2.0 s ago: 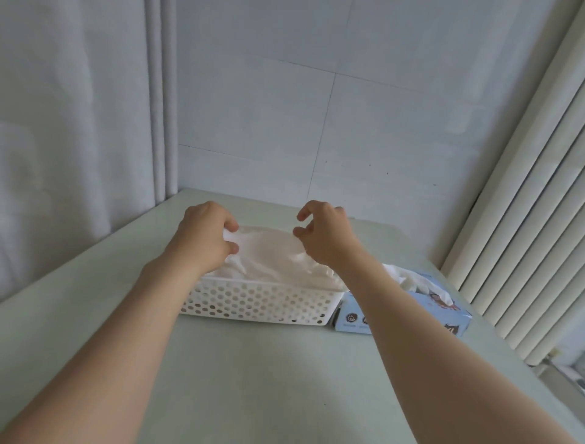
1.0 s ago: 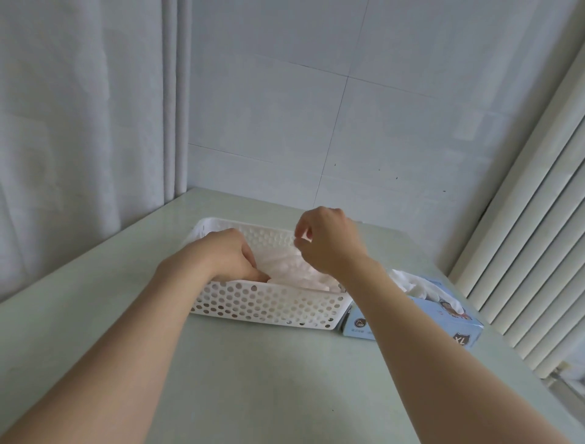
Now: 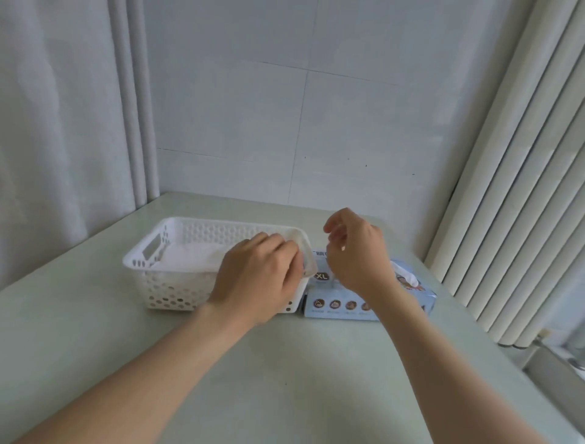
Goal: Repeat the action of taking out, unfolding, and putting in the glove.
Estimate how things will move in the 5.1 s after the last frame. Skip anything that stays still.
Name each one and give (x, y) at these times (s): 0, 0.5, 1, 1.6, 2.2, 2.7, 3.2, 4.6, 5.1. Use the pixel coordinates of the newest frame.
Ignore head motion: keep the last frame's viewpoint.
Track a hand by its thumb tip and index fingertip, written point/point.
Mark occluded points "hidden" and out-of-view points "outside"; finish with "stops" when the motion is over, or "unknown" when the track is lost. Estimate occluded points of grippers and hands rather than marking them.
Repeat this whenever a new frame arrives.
white disposable glove: (404, 274) (340, 260) (343, 255) (321, 291) (315, 292) (295, 304) (337, 290) (285, 248) (234, 256)
left hand: (294, 251)/(285, 266) (315, 278)/(329, 275) (322, 285)/(329, 279) (308, 251)/(309, 249) (315, 248)/(312, 234) (304, 234)/(303, 242) (320, 266)/(320, 264) (265, 213)/(251, 217) (207, 235)/(194, 228)
right hand: (346, 245)/(328, 233) (367, 263)/(357, 251) (367, 242)/(364, 241) (344, 257)/(337, 253) (343, 266)/(327, 263) (325, 276)/(317, 272) (361, 267)/(352, 268) (307, 216)/(317, 217) (250, 236)/(268, 229)

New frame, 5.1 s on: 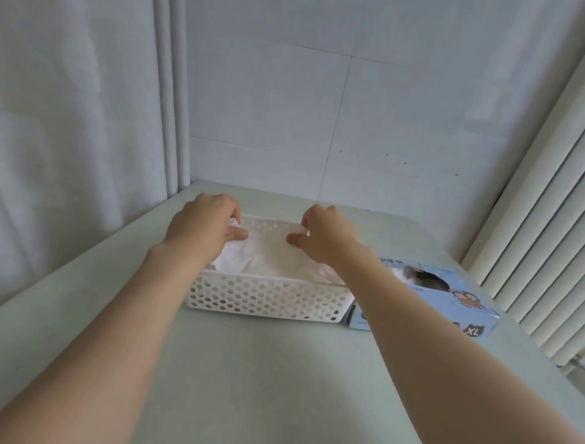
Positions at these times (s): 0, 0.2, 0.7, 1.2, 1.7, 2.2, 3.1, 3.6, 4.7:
white disposable glove: (272, 255) (274, 259) (282, 262) (284, 257) (284, 257) (284, 257) (284, 257) (284, 257) hidden
white disposable glove: hidden hidden (402, 274) (394, 276) (386, 278) (403, 271) (427, 255) (383, 269) (324, 238)
left hand: (247, 231)/(235, 223) (223, 225)/(239, 215) (265, 242)/(254, 265) (357, 262)/(341, 271) (363, 259)/(347, 270) (396, 292)/(370, 285) (403, 279)/(377, 250) (362, 234)/(360, 240) (276, 183)/(274, 198)
right hand: (291, 234)/(308, 228) (304, 225)/(301, 214) (292, 247)/(280, 243) (406, 252)/(391, 253) (389, 272)/(400, 289) (419, 248)/(420, 269) (471, 217)/(451, 238) (399, 241)/(394, 233) (366, 205)/(356, 214)

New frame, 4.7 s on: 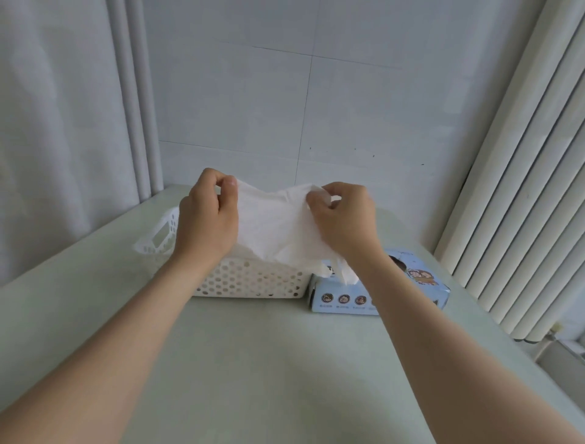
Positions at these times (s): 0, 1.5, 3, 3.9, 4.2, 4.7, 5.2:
white disposable glove: (279, 227) (244, 244) stops
white disposable glove: hidden hidden (346, 263) (350, 261) (359, 256) (369, 244) (357, 246)
left hand: (228, 177)/(229, 192) (228, 233)/(223, 258) (334, 294)/(332, 277) (332, 296)/(337, 273) (333, 293)/(336, 277) (334, 294)/(337, 273) (344, 268)/(333, 244)
right hand: (319, 194)/(312, 204) (261, 262)/(257, 249) (360, 260)/(356, 267) (353, 257)/(348, 257) (354, 247)/(355, 248) (402, 212)/(398, 215) (378, 199)/(377, 215)

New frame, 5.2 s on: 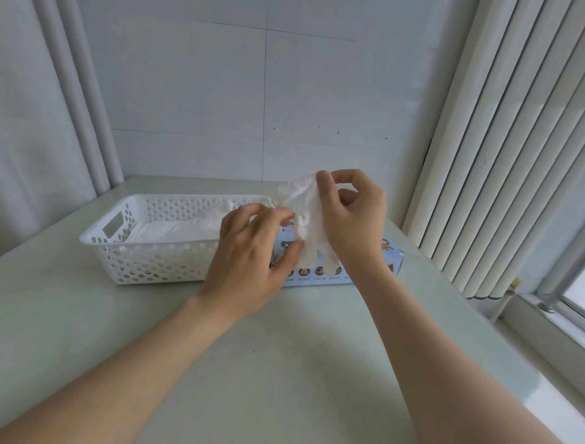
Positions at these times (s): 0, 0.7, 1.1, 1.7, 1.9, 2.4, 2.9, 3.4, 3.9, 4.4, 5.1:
white disposable glove: (309, 218) (292, 225) (267, 260) (251, 251) (254, 260) (247, 260) (248, 244) (258, 249) (241, 222) (216, 218) (202, 232)
left hand: (297, 240)/(286, 218) (266, 207)/(264, 212) (251, 195)/(252, 200) (244, 184)/(237, 187) (234, 179)/(234, 188) (234, 175)/(224, 189) (248, 186)/(232, 203) (229, 169)/(232, 193) (202, 158)/(200, 181) (171, 181)/(167, 196) (171, 215)/(164, 193)
right hand: (326, 170)/(327, 186) (323, 193)/(306, 207) (305, 180)/(290, 183) (274, 236)/(263, 195) (276, 212)/(263, 194) (269, 223)/(258, 211) (266, 215)/(255, 223) (252, 232)/(260, 244) (266, 193)/(265, 200) (224, 192)/(231, 192) (227, 229)/(225, 223)

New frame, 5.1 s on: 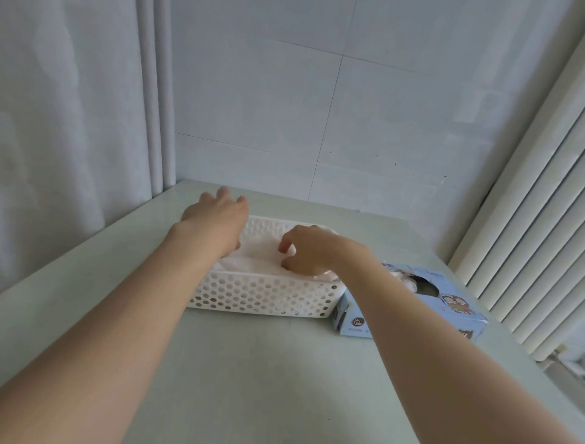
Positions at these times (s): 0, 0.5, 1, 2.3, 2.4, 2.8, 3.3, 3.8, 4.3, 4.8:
white disposable glove: hidden hidden (385, 280) (415, 269) (419, 270) (415, 273) (416, 277) (423, 278) (440, 278) (441, 265)
left hand: (237, 237)/(233, 213) (291, 227)/(285, 241) (371, 259)/(365, 254) (407, 318)/(379, 288) (407, 319)/(376, 290) (413, 276)/(392, 249) (402, 262)/(403, 273) (372, 275)/(399, 274) (420, 298)/(383, 291) (433, 318)/(415, 283)
right hand: (289, 258)/(286, 250) (360, 234)/(332, 236) (412, 283)/(412, 282) (455, 231)/(445, 261) (467, 230)/(451, 258) (451, 230)/(427, 241) (441, 254)/(429, 243) (471, 247)/(459, 236) (515, 236)/(501, 222) (442, 270)/(471, 214)

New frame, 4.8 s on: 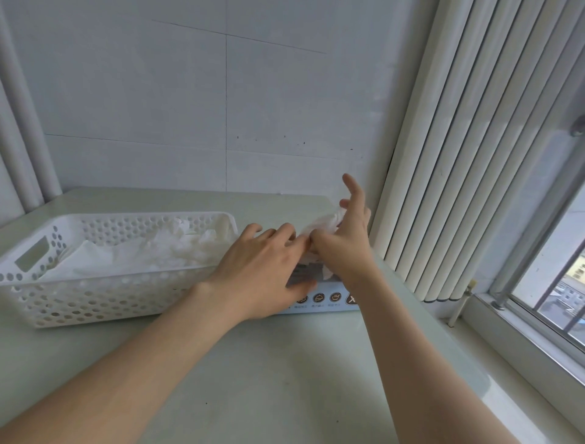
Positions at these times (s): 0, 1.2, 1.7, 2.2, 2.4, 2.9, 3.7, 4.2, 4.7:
white disposable glove: (322, 229) (323, 230) (300, 241) (278, 239) (276, 233) (260, 219) (285, 218) (280, 260) (283, 258)
left hand: (315, 280)/(303, 251) (311, 277)/(304, 255) (303, 232)/(303, 206) (264, 207)/(264, 210) (251, 194)/(253, 196) (238, 180)/(242, 180) (261, 176)/(264, 194) (286, 197)/(287, 213) (288, 180)/(278, 215)
right hand: (323, 233)/(340, 176) (355, 182)/(350, 179) (332, 208)/(316, 185) (316, 234)/(297, 230) (317, 245)/(302, 234) (297, 232)/(291, 218) (317, 187)/(302, 192) (284, 217)/(285, 194) (290, 200)/(281, 205)

